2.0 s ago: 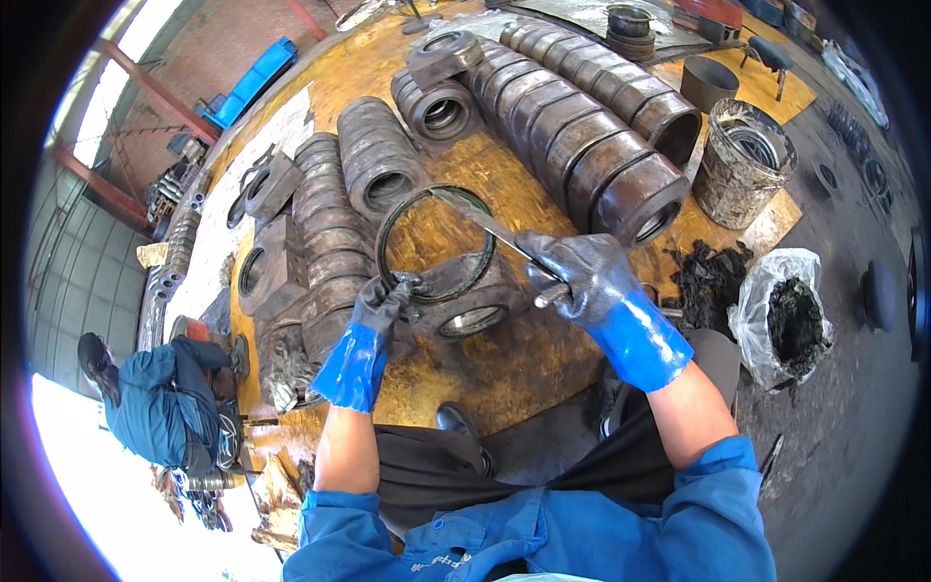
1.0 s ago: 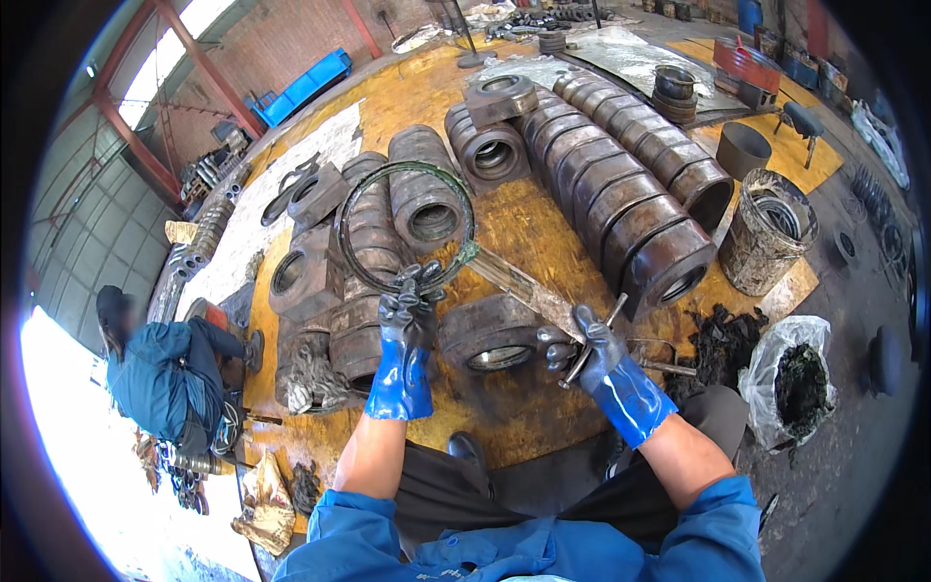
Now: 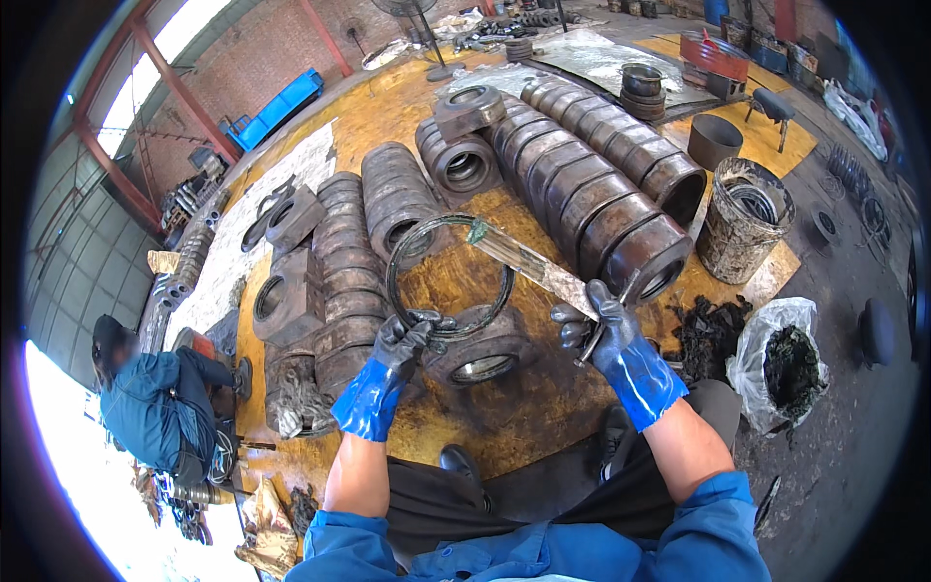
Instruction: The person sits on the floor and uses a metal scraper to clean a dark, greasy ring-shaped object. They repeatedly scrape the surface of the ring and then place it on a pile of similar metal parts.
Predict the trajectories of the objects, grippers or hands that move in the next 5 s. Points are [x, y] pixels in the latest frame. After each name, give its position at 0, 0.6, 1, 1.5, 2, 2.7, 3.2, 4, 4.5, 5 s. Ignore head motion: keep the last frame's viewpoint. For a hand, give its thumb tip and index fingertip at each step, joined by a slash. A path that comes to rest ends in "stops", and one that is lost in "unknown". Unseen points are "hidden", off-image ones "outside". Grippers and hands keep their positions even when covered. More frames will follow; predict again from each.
dark greasy metal ring: [449, 276] [441, 269] [403, 255] [429, 264] [473, 291] [480, 294] [490, 310] [451, 280] [437, 288] [449, 286]
flat metal scraper with T-handle: [543, 272] [526, 277] [537, 284] [543, 272] [542, 276] [555, 265] [516, 293] [790, 240] [770, 399] [757, 455]
left hand: [430, 327]/[435, 318] [422, 313]/[431, 309] [397, 302]/[399, 294] [419, 312]/[424, 304] [447, 336]/[453, 328] [450, 336]/[457, 330] [463, 342]/[466, 336] [426, 305]/[433, 300] [409, 316]/[416, 307] [422, 320]/[429, 310]
right hand: [598, 282]/[569, 289] [585, 287]/[554, 299] [592, 296]/[565, 300] [603, 292]/[575, 291] [594, 288]/[566, 297] [603, 287]/[583, 288] [572, 300]/[538, 316] [812, 283]/[788, 273] [757, 425]/[762, 422] [748, 468]/[753, 462]

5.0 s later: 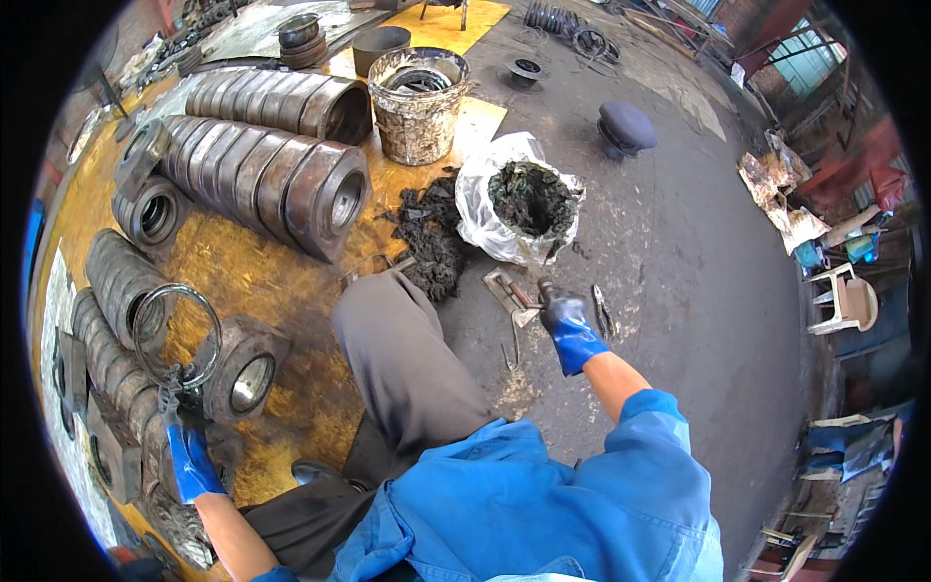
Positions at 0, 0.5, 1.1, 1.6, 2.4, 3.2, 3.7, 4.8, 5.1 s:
dark greasy metal ring: [176, 338] [163, 329] [120, 330] [151, 360] [191, 368] [193, 371] [178, 368] [128, 341] [127, 338]
flat metal scraper with T-handle: [544, 284] [558, 274] [475, 124] [194, 332] [196, 338] [213, 320] [231, 305] [217, 342] [211, 308]
left hand: [177, 383]/[178, 370] [188, 386]/[182, 369] [141, 376]/[140, 364] [158, 395]/[159, 388] [179, 390]/[184, 383] [180, 390]/[186, 386] [172, 390]/[177, 387] [146, 395]/[145, 383] [146, 391]/[145, 380]
right hand: [544, 300]/[545, 292] [567, 292]/[553, 289] [511, 155]/[485, 155] [247, 315]/[213, 315] [251, 319]/[211, 320] [261, 301]/[233, 298] [272, 301]/[259, 305] [247, 328]/[246, 346] [235, 295]/[237, 310]

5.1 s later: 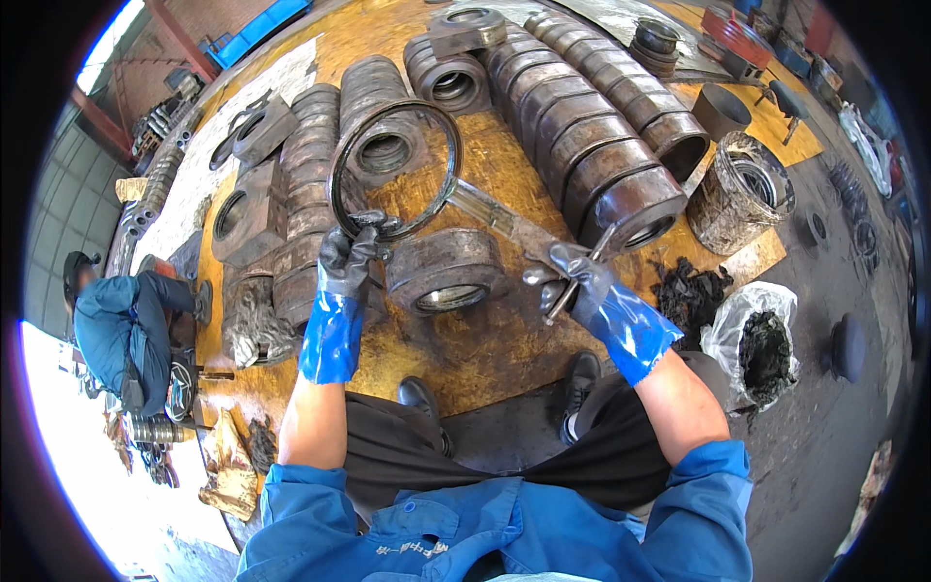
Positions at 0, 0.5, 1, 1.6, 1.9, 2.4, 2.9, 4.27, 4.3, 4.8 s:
dark greasy metal ring: [396, 169] [405, 184] [319, 155] [311, 157] [308, 152] [296, 152] [320, 154] [406, 187] [409, 191] [451, 222]
flat metal scraper with T-handle: [516, 230] [524, 185] [478, 239] [451, 231] [453, 220] [448, 225] [456, 212] [524, 192] [524, 193] [507, 223]
left hand: [373, 229]/[378, 217] [378, 235]/[383, 223] [343, 217]/[342, 201] [339, 224]/[335, 199] [336, 228]/[333, 201] [324, 221]/[319, 195] [364, 221]/[354, 205] [383, 259]/[390, 246] [385, 262]/[392, 249] [415, 277]/[424, 266]
right hand: [556, 245]/[537, 254] [558, 234]/[552, 215] [545, 250]/[512, 267] [512, 243]/[490, 248] [516, 238]/[479, 240] [519, 236]/[481, 251] [529, 230]/[487, 239] [602, 211]/[562, 222] [603, 211]/[564, 223] [580, 223]/[545, 247]

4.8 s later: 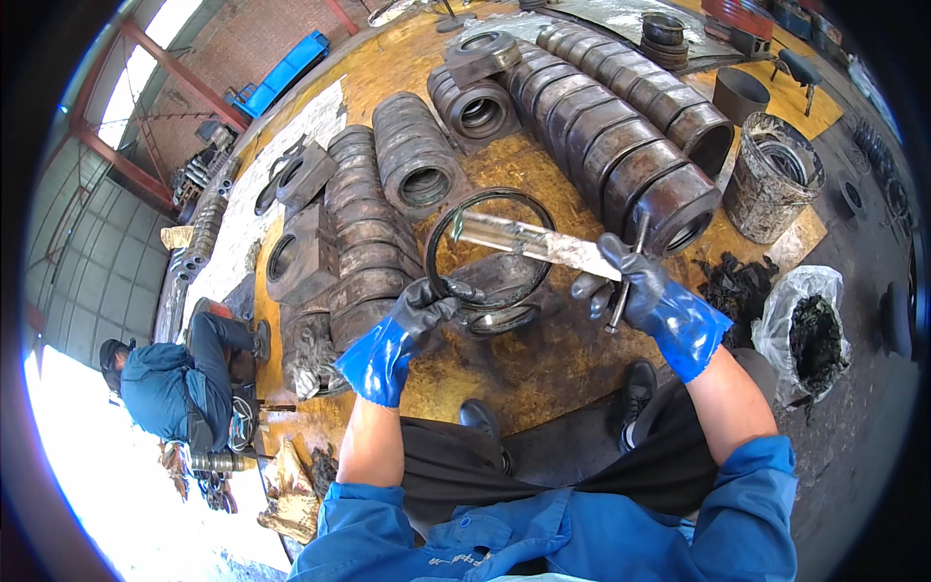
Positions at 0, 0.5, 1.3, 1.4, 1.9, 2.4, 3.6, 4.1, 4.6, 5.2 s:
dark greasy metal ring: [490, 249] [465, 230] [488, 246] [476, 240] [435, 213] [422, 203] [445, 196] [453, 204] [470, 213] [486, 231]
flat metal scraper with T-handle: [541, 244] [571, 221] [525, 271] [535, 257] [567, 237] [551, 246] [552, 243] [539, 257] [561, 237] [562, 230]
left hand: [462, 304]/[469, 293] [437, 277]/[445, 267] [461, 291]/[467, 281] [454, 286]/[459, 275] [425, 269]/[431, 260] [421, 268]/[423, 252] [443, 261]/[442, 242] [440, 268]/[437, 247] [449, 270]/[445, 246] [458, 281]/[461, 270]
right hand: [610, 235]/[580, 262] [627, 225]/[599, 241] [577, 270]/[551, 287] [592, 256]/[565, 274] [618, 237]/[594, 257] [606, 247]/[579, 266] [604, 253]/[573, 265] [590, 254]/[562, 271] [611, 229]/[584, 246] [594, 247]/[587, 247]

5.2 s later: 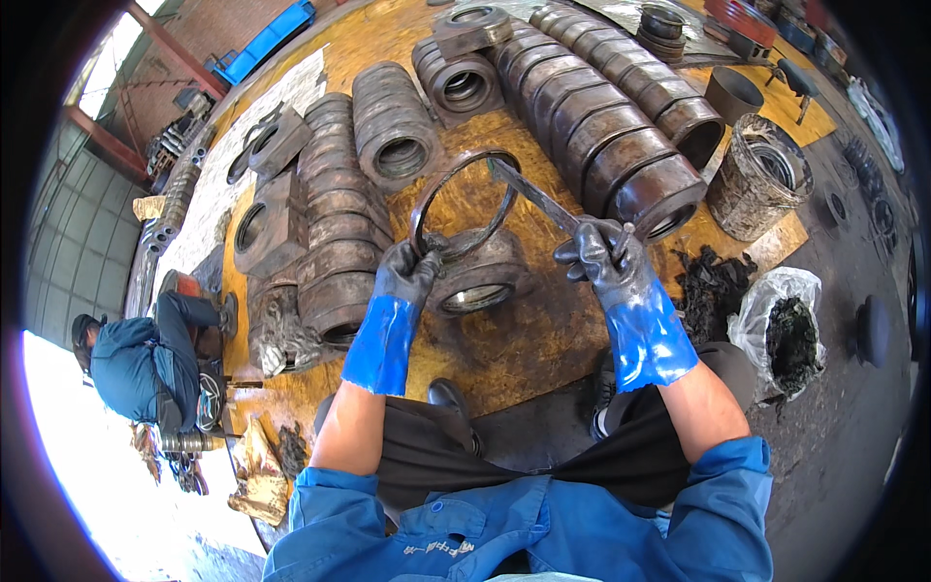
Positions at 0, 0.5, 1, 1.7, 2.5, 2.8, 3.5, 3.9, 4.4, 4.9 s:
dark greasy metal ring: [465, 205] [470, 210] [462, 205] [514, 191] [771, 138] [795, 141] hidden hidden hidden hidden
flat metal scraper with T-handle: [550, 208] [503, 246] [539, 216] [564, 211] [797, 156] [811, 155] [817, 254] [793, 376] [765, 414] [777, 405]
left hand: [433, 256]/[438, 245] [436, 258]/[442, 249] [432, 254]/[435, 246] [470, 253]/[464, 233] [439, 255]/[435, 229] [425, 256]/[421, 236] [420, 255]/[416, 237] [406, 253]/[406, 233] stops
right hand: [583, 229]/[574, 228] [541, 289]/[531, 250] [577, 233]/[564, 234] [611, 239]/[588, 236] [814, 171]/[797, 171] [820, 162]/[806, 166] [827, 267]/[811, 264] [792, 384]/[796, 381] [759, 446]/[761, 438] [782, 424]/[774, 416]

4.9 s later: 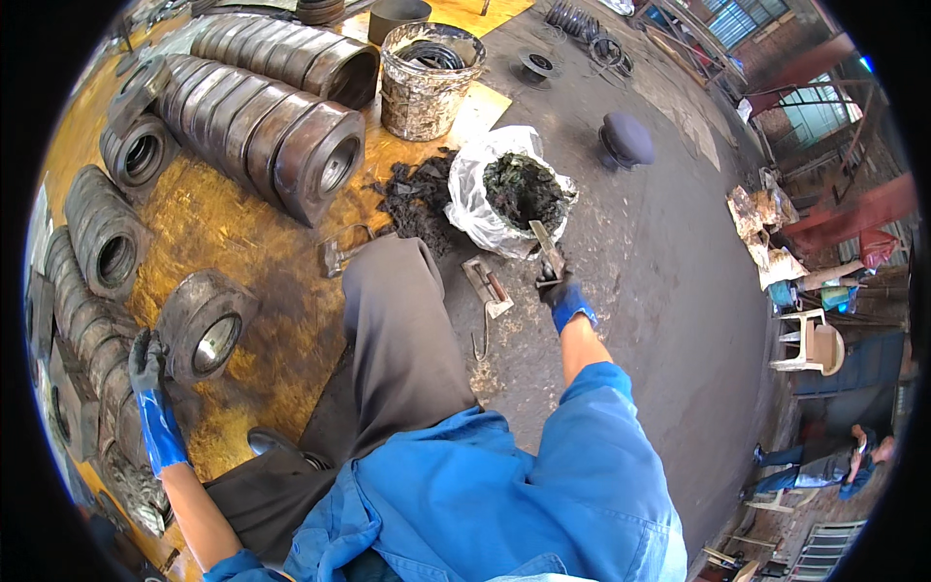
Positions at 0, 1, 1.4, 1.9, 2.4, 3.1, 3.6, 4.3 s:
flat metal scraper with T-handle: [548, 249] [530, 239] [547, 302] [559, 175] [156, 254] [163, 274] stops
left hand: [150, 346]/[145, 330] [146, 356]/[138, 343] [115, 355]/[116, 344] [109, 357]/[108, 345] [78, 371]/[90, 321] [105, 332]/[111, 294] [97, 350]/[129, 290] [160, 341]/[155, 288]
right hand: [567, 260]/[553, 259] [521, 296]/[532, 271] [551, 312]/[542, 295] [546, 184]/[544, 155] [186, 292]/[191, 249] [191, 290]/[180, 277] [197, 289]/[193, 275] [194, 281]/[191, 274]

